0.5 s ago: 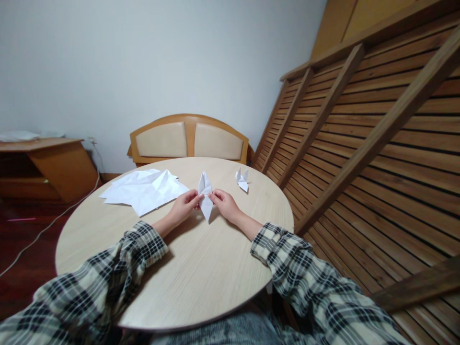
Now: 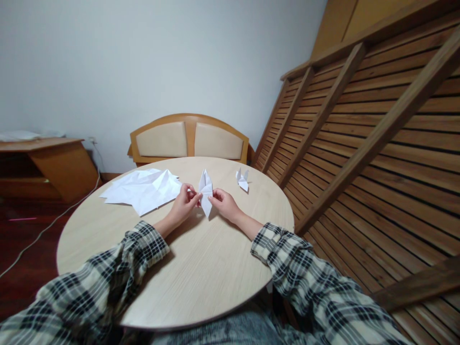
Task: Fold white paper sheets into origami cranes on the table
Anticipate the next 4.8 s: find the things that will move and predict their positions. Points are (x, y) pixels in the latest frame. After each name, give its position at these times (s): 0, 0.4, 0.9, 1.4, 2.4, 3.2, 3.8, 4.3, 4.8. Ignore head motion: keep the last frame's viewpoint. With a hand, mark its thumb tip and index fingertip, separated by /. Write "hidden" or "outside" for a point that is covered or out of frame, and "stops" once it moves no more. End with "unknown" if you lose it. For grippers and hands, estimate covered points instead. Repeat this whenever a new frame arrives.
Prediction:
left hand: (202, 195)/(195, 192) (204, 198)/(205, 196) (204, 196)/(204, 196) (203, 197)/(204, 196) (203, 200)/(205, 195) (202, 198)/(201, 192) (194, 189)/(199, 193) (201, 193)/(198, 196) (203, 196)/(203, 200)
right hand: (207, 198)/(208, 197) (206, 198)/(210, 193) (205, 201)/(204, 196) (211, 195)/(213, 186) (211, 195)/(209, 193) (210, 202)/(203, 196) (211, 203)/(202, 197) (211, 203)/(202, 199) (210, 193)/(213, 189)

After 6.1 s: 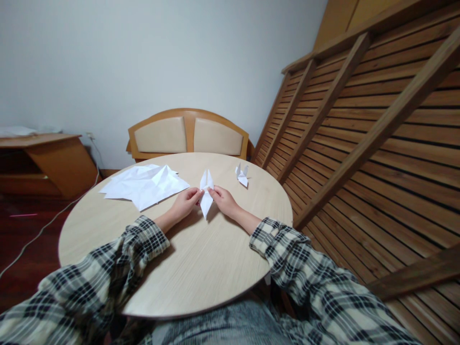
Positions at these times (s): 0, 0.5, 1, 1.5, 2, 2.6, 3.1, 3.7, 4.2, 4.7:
white origami crane: (206, 194) (206, 195) (205, 192) (206, 191) (207, 189) (216, 201) (213, 211) (213, 211) (216, 213) (217, 213)
left hand: (205, 192)/(200, 202) (206, 193)/(201, 203) (203, 190)/(199, 200) (204, 190)/(201, 199) (207, 195)/(205, 200) (213, 204)/(210, 212) (202, 191)/(203, 190) stops

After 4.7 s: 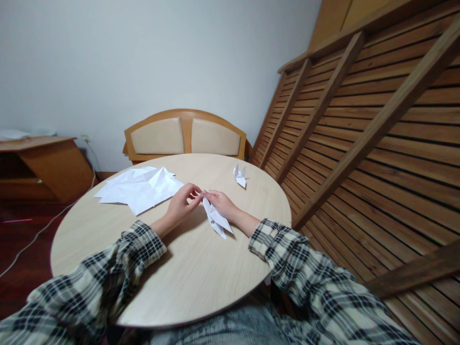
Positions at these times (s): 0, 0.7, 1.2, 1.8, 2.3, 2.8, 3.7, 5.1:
white origami crane: (216, 216) (215, 215) (216, 214) (217, 214) (217, 217) (215, 216) (205, 207) (204, 198)
left hand: (202, 196)/(200, 195) (200, 195)/(200, 197) (200, 194)/(199, 195) (201, 193)/(199, 195) (203, 194)/(202, 203) (202, 194)/(202, 200) (195, 187)/(193, 193) (198, 190)/(196, 197)

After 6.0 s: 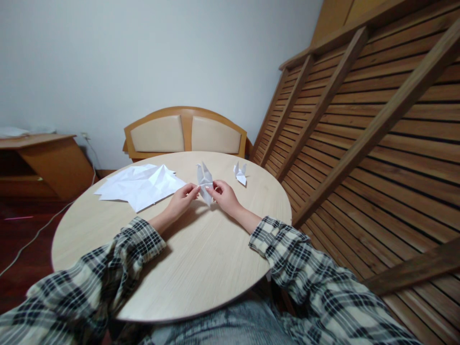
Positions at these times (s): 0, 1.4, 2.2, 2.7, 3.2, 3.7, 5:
white origami crane: (205, 185) (197, 190) (196, 197) (197, 203) (197, 206) (199, 196) (200, 194)
left hand: (200, 187)/(198, 195) (199, 186)/(200, 193) (198, 194)/(196, 196) (197, 197)/(191, 204) (195, 199)/(188, 206) (194, 186)/(189, 196) (192, 186)/(187, 195)
right hand: (206, 187)/(209, 191) (204, 189)/(202, 189) (198, 197)/(204, 203) (199, 202)/(202, 208) (199, 205)/(204, 211) (202, 193)/(208, 201) (206, 192)/(212, 199)

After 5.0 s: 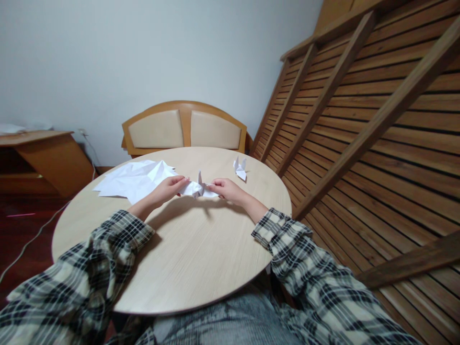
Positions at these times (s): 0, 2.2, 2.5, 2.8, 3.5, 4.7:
white origami crane: (199, 189) (256, 172) stops
creased white paper sheet: (154, 181) (154, 181) (154, 181) (159, 178) (160, 178) (207, 184)
left hand: (191, 181)/(187, 191) (183, 176)/(177, 187) (156, 166)/(160, 177) (178, 190)/(171, 184) (173, 190)/(169, 183) (207, 202)/(209, 202)
right hand: (206, 187)/(211, 194) (256, 174)/(256, 177) (254, 166)/(252, 169) (243, 167)/(242, 172) (244, 166)/(242, 172) (223, 185)/(221, 183)

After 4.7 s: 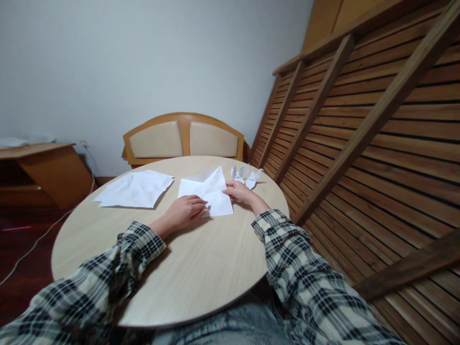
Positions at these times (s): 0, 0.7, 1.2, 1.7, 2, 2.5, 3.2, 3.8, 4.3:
creased white paper sheet: (206, 194) (206, 191) (205, 193) (207, 194) (209, 182) (195, 189) (190, 190) (200, 201) (199, 198)
left hand: (206, 211)/(209, 211) (184, 194)/(181, 183) (182, 195)/(183, 190) (175, 183)/(179, 184) (172, 177)/(189, 183) (192, 188)/(199, 190) (191, 192)/(191, 190) (199, 202)/(200, 195) (199, 199)/(199, 195)
right hand: (222, 193)/(220, 192) (226, 187)/(224, 183) (229, 185)/(224, 182) (233, 185)/(229, 184) (237, 180)/(235, 177) (223, 187)/(220, 185) (219, 191)/(213, 188) (209, 192)/(212, 197) (207, 195)/(213, 199)

